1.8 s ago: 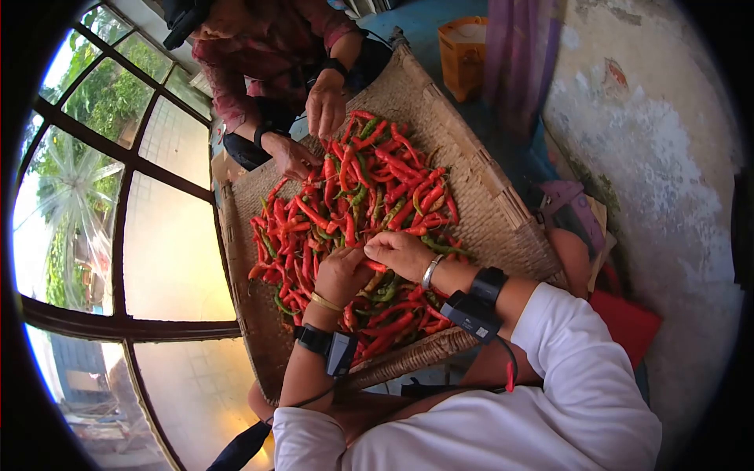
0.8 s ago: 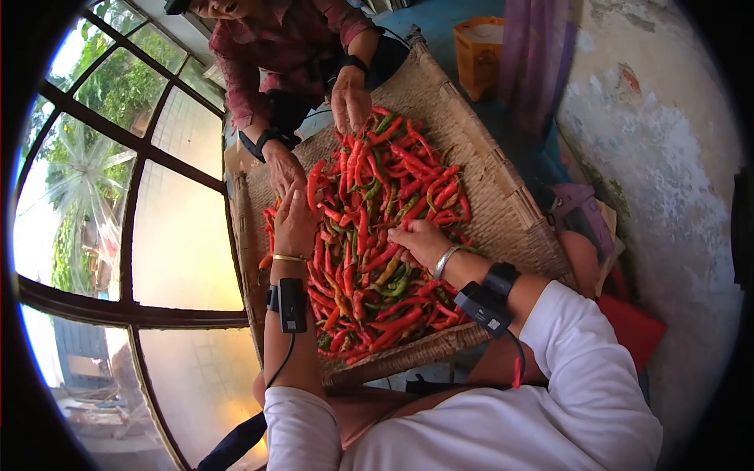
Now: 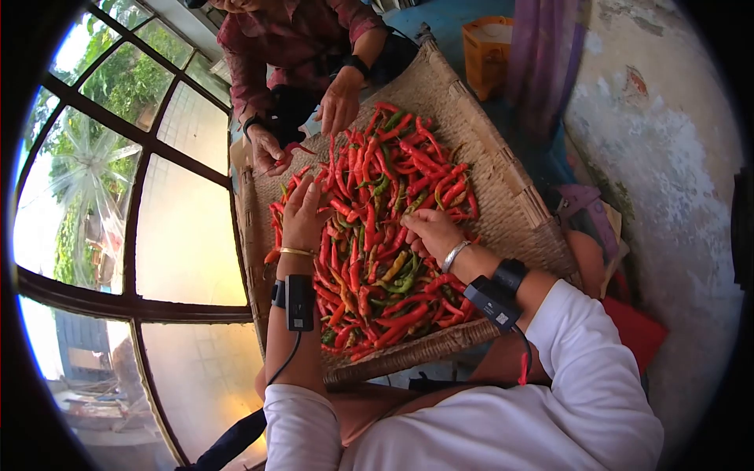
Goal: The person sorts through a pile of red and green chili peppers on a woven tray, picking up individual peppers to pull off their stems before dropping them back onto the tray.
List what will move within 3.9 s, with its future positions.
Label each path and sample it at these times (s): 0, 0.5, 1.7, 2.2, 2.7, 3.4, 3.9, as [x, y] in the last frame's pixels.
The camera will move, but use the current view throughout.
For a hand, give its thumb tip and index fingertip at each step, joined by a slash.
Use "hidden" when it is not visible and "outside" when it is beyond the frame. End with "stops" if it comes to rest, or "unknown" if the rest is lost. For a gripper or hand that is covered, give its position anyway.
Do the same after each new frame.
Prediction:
left hand: [309, 181]/[319, 177] [375, 242]/[362, 236] [378, 223]/[348, 188] [371, 238]/[363, 211] [391, 247]/[378, 222] [378, 243]/[361, 218] [398, 257]/[393, 241]
right hand: [405, 216]/[405, 228] [402, 223]/[402, 231] [396, 220]/[393, 194] [395, 232]/[392, 213] [393, 238]/[392, 224] [400, 230]/[400, 213] [402, 234]/[400, 225]

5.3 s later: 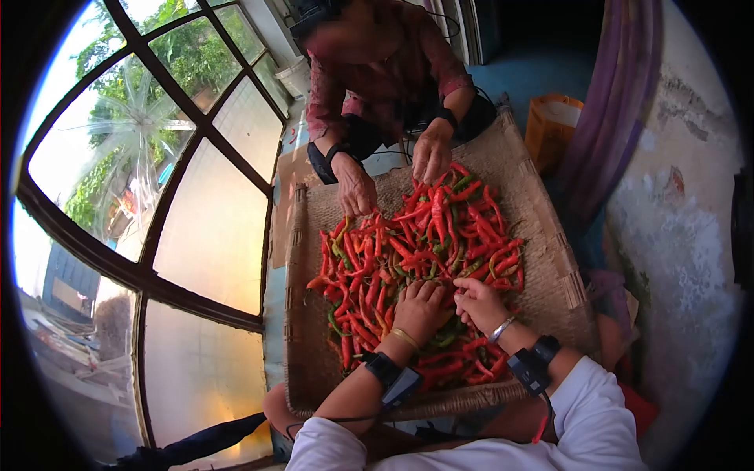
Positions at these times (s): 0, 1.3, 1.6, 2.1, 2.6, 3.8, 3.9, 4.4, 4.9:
plump red chili pepper: hidden hidden hidden hidden [438, 297] [458, 287] [461, 287] [450, 282] [464, 286]
left hand: [448, 308]/[443, 286] [336, 281]/[323, 273] [338, 283]/[334, 283] [352, 292]/[345, 288] [428, 307]/[424, 294] [439, 300]/[447, 292] [438, 298]/[446, 290] [433, 290]/[436, 286] [446, 302]/[445, 317]
right hand: [457, 297]/[455, 283] [454, 302]/[448, 294] [450, 306]/[445, 300] [449, 308]/[444, 303] [447, 307]/[438, 316] [493, 263]/[478, 265] [492, 264]/[479, 266] [477, 276]/[470, 268] [457, 292]/[452, 287]

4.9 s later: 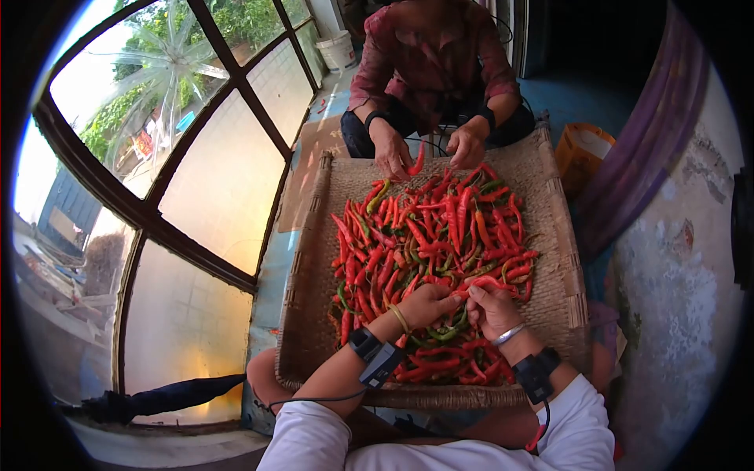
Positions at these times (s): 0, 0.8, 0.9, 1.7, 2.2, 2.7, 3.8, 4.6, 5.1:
plump red chili pepper: [481, 284] [441, 216] [444, 186] hidden hidden hidden hidden hidden hidden
red chili pepper: hidden hidden hidden hidden [472, 301] [459, 306] [460, 193] hidden hidden
long red chili pepper: hidden hidden hidden hidden hidden hidden hidden [464, 234] [411, 289]
left hand: [461, 296]/[456, 311] [435, 220]/[438, 221] [434, 203]/[432, 197] [447, 282]/[444, 264] [454, 324]/[466, 307] [446, 317]/[451, 302] [375, 323]/[371, 315] [375, 328]/[374, 318] [382, 311]/[376, 295]
right hand: [473, 288]/[468, 282] [490, 276]/[482, 275] [491, 274]/[484, 274] [475, 286]/[469, 287] [481, 282]/[474, 290] [471, 294]/[467, 296] [483, 183]/[476, 183] [452, 219]/[462, 222] [404, 293]/[409, 297]

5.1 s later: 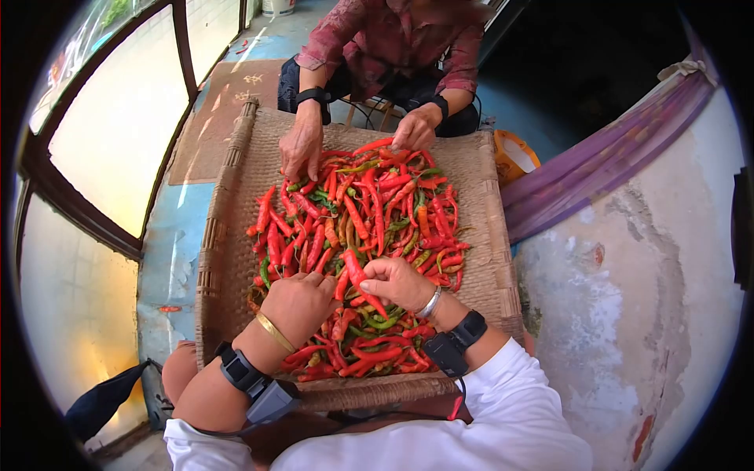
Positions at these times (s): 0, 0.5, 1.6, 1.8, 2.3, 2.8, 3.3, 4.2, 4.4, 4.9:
long red chili pepper: [357, 277] [394, 182] hidden hidden hidden hidden hidden hidden hidden hidden
thick red chili pepper: hidden hidden [362, 290] [386, 207] [390, 181] [390, 181] hidden hidden hidden hidden
orange-red chili pepper: [356, 218] [356, 218] [356, 218] [356, 218] [354, 216] [352, 216] [374, 311] [398, 172] stops
orange chili pepper: hidden hidden hidden hidden hidden hidden hidden hidden [422, 216] [388, 305]
left hand: [336, 306]/[327, 286] [329, 313]/[319, 300] [337, 304]/[338, 285] [329, 281]/[334, 258] [329, 299]/[323, 288] [328, 298]/[329, 279] [364, 329]/[367, 302] [343, 315]/[334, 304] [346, 319]/[338, 307] [377, 333]/[377, 297]
right hand: [361, 284]/[364, 288] [386, 199]/[388, 199] [384, 288]/[372, 290] [412, 221]/[397, 215] [363, 216]/[370, 210] [363, 233]/[368, 232] [386, 309]/[375, 303] [423, 214]/[430, 204] [417, 219]/[423, 213] [405, 293]/[392, 290]

